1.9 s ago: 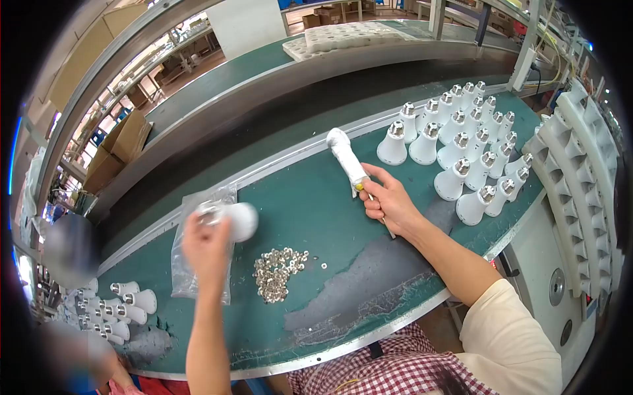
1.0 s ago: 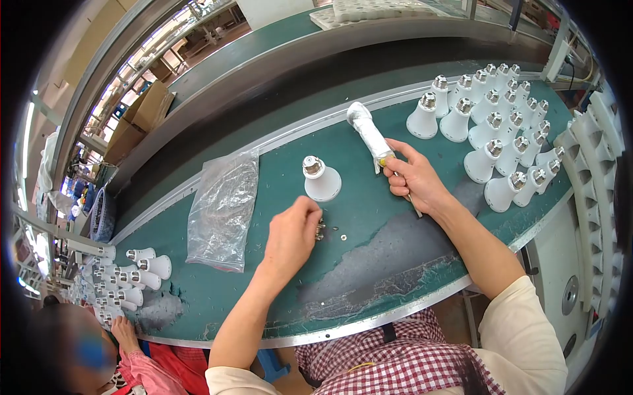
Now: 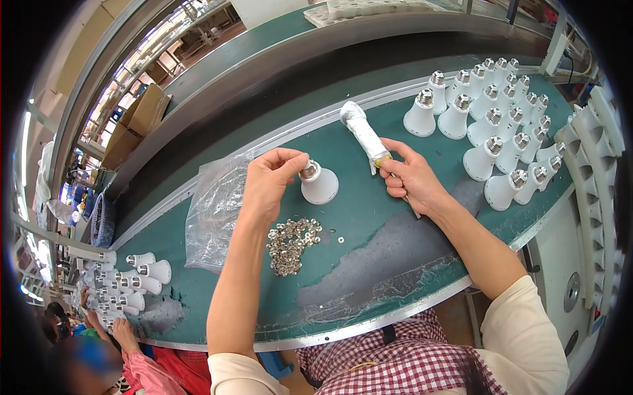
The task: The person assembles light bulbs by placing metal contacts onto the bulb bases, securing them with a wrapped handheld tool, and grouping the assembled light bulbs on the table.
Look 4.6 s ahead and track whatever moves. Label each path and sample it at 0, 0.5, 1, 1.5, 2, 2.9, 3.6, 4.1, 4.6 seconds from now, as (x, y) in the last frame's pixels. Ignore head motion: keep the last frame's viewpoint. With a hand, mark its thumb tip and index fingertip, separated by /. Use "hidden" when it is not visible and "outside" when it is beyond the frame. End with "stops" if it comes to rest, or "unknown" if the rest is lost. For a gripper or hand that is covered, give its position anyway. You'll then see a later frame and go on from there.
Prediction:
white cloth-wrapped screwdriver: (371, 144) (347, 150) (321, 155) (299, 194) (373, 157) (411, 144) (404, 143) stops
white light bulb: (318, 184) (317, 184) (316, 183) (316, 183) (379, 137) (444, 150) stops
white light bulb: hidden hidden hidden hidden (158, 267) (315, 187) stops
left hand: (303, 157)/(305, 156) (303, 156)/(309, 160) (269, 207)/(272, 193) (182, 258)/(173, 249) (149, 258)/(146, 266) (324, 226)/(317, 213) (289, 174)/(289, 166) (295, 177)/(298, 165) (299, 159)/(301, 158)
right hand: (382, 161)/(378, 144) (374, 171)/(365, 147) (364, 178)/(344, 151) (337, 214)/(321, 191) (387, 164)/(378, 158) (420, 156)/(413, 148) (415, 156)/(408, 150) stops

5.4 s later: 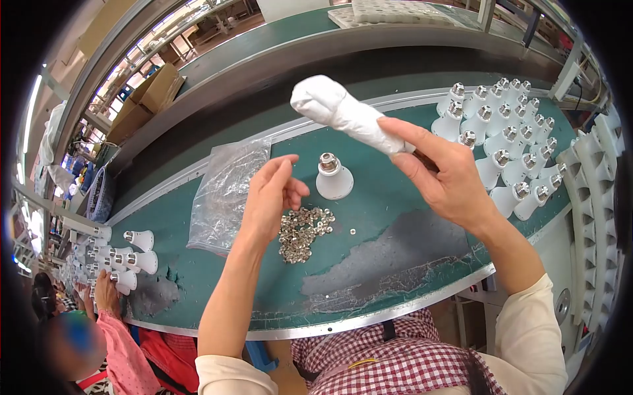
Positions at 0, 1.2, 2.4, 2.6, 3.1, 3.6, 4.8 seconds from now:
white cloth-wrapped screwdriver: (364, 122) (366, 162) (417, 131) (414, 133) (412, 131) (411, 130) (382, 122)
white light bulb: (333, 177) (381, 143) (443, 132) stops
white light bulb: hidden (141, 264) (349, 172) stops
left hand: (288, 160)/(298, 159) (152, 264)/(137, 270) (355, 179)/(335, 158) (345, 218)/(336, 199) (336, 190)/(333, 187) (340, 149)/(340, 143) (307, 168)/(314, 161)
right hand: (398, 163)/(385, 130) (385, 165)/(384, 176) (426, 145)/(420, 150) (423, 145)/(416, 148) (420, 145)/(412, 144) (420, 146)/(411, 143) (418, 162)/(407, 126)

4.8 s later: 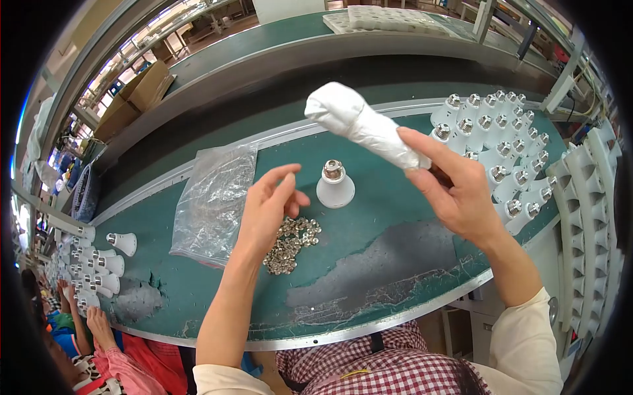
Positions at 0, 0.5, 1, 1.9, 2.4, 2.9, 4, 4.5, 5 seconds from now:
white cloth-wrapped screwdriver: (376, 133) (361, 167) (372, 157) (422, 141) (413, 137) (413, 139) (403, 145) stops
white light bulb: (335, 185) (335, 185) (390, 140) hidden hidden hidden (457, 144) stops
white light bulb: (123, 243) (123, 243) (123, 243) (123, 243) (124, 241) (172, 203) (335, 193) stops
left hand: (294, 178)/(302, 170) (271, 231)/(275, 219) (268, 236)/(272, 227) (250, 249)/(249, 233) (120, 234)/(110, 247) (168, 200)/(158, 193) (315, 229)/(314, 222) (311, 204)/(310, 196) (325, 178)/(331, 167)
right hand: (411, 177)/(402, 139) (397, 204)/(385, 164) (383, 168)/(379, 171) (436, 151)/(431, 156) (424, 156)/(423, 143) (424, 157)/(424, 144) (412, 166)/(411, 151) stops

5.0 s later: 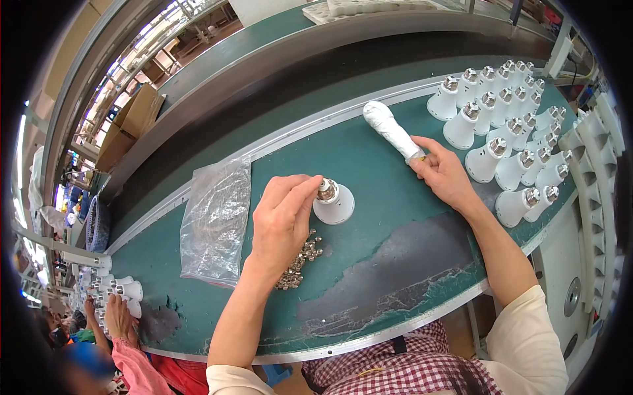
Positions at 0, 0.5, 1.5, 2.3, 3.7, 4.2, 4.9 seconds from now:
white cloth-wrapped screwdriver: (398, 137) (395, 139) (355, 165) (322, 220) (400, 134) (395, 133) (393, 150)
white light bulb: (332, 201) (332, 201) (332, 201) (332, 201) (295, 183) (318, 180) (333, 202)
left hand: (315, 190)/(319, 178) (319, 188)/(318, 177) (286, 193)/(298, 185) (198, 270)/(196, 257) (297, 205)/(279, 175) (327, 202)/(311, 171) (207, 282)/(205, 276)
right hand: (413, 164)/(412, 142) (411, 166)/(412, 144) (400, 212)/(377, 175) (346, 233)/(336, 224) (410, 161)/(410, 149) (406, 162)/(409, 148) (412, 168)/(410, 147)

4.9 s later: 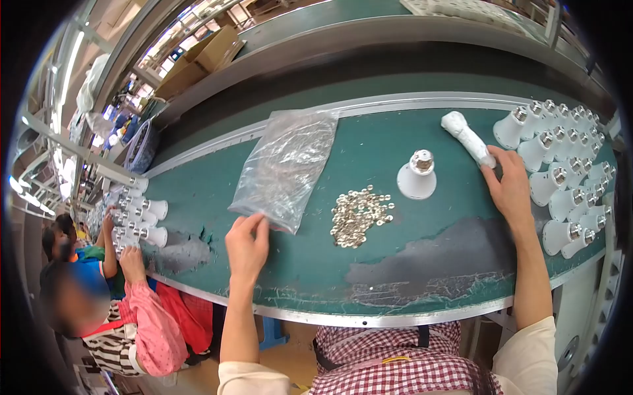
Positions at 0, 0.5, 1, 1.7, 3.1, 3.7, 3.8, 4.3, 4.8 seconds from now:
short thin wire: hidden hidden hidden hidden (387, 256) (389, 246) (391, 246) (407, 219) (393, 222)
left hand: (262, 220)/(262, 214) (275, 198)/(272, 194) (260, 204)/(262, 195) (264, 205)/(263, 191) (377, 257)/(377, 221) (386, 250)/(385, 214) (386, 252)/(387, 213) (374, 148)/(375, 139) (388, 230)/(386, 223)
right hand: (489, 168)/(492, 149) (489, 168)/(492, 151) (489, 167)/(492, 152) (496, 165)/(493, 153) (392, 251)/(398, 248) (394, 248)/(399, 245) (395, 246)/(398, 246) (414, 217)/(414, 219) (400, 227)/(406, 219)

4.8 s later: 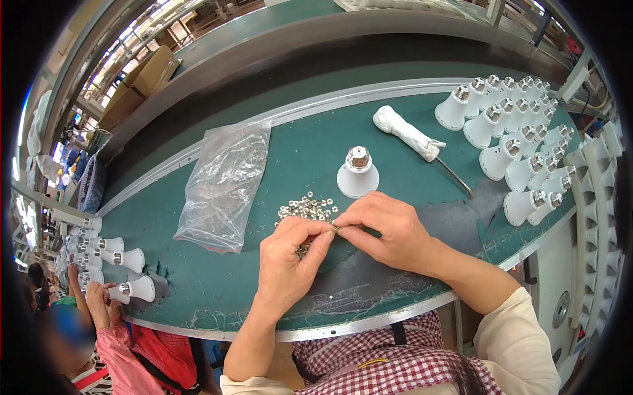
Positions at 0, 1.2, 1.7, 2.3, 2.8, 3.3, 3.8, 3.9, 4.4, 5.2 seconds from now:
short thin wire: (335, 228) (342, 233) (338, 224) (339, 227) (338, 233) (340, 230) (347, 237) (345, 235) (342, 233) (363, 154)
right hand: (343, 232)/(348, 223) (347, 234)/(352, 232) (345, 220)/(346, 223) (345, 229)/(349, 228) (345, 231)/(350, 228) (343, 226)/(346, 239) (352, 240)/(352, 242) (350, 238)/(351, 241) (346, 231)/(347, 235) (372, 152)/(381, 158)

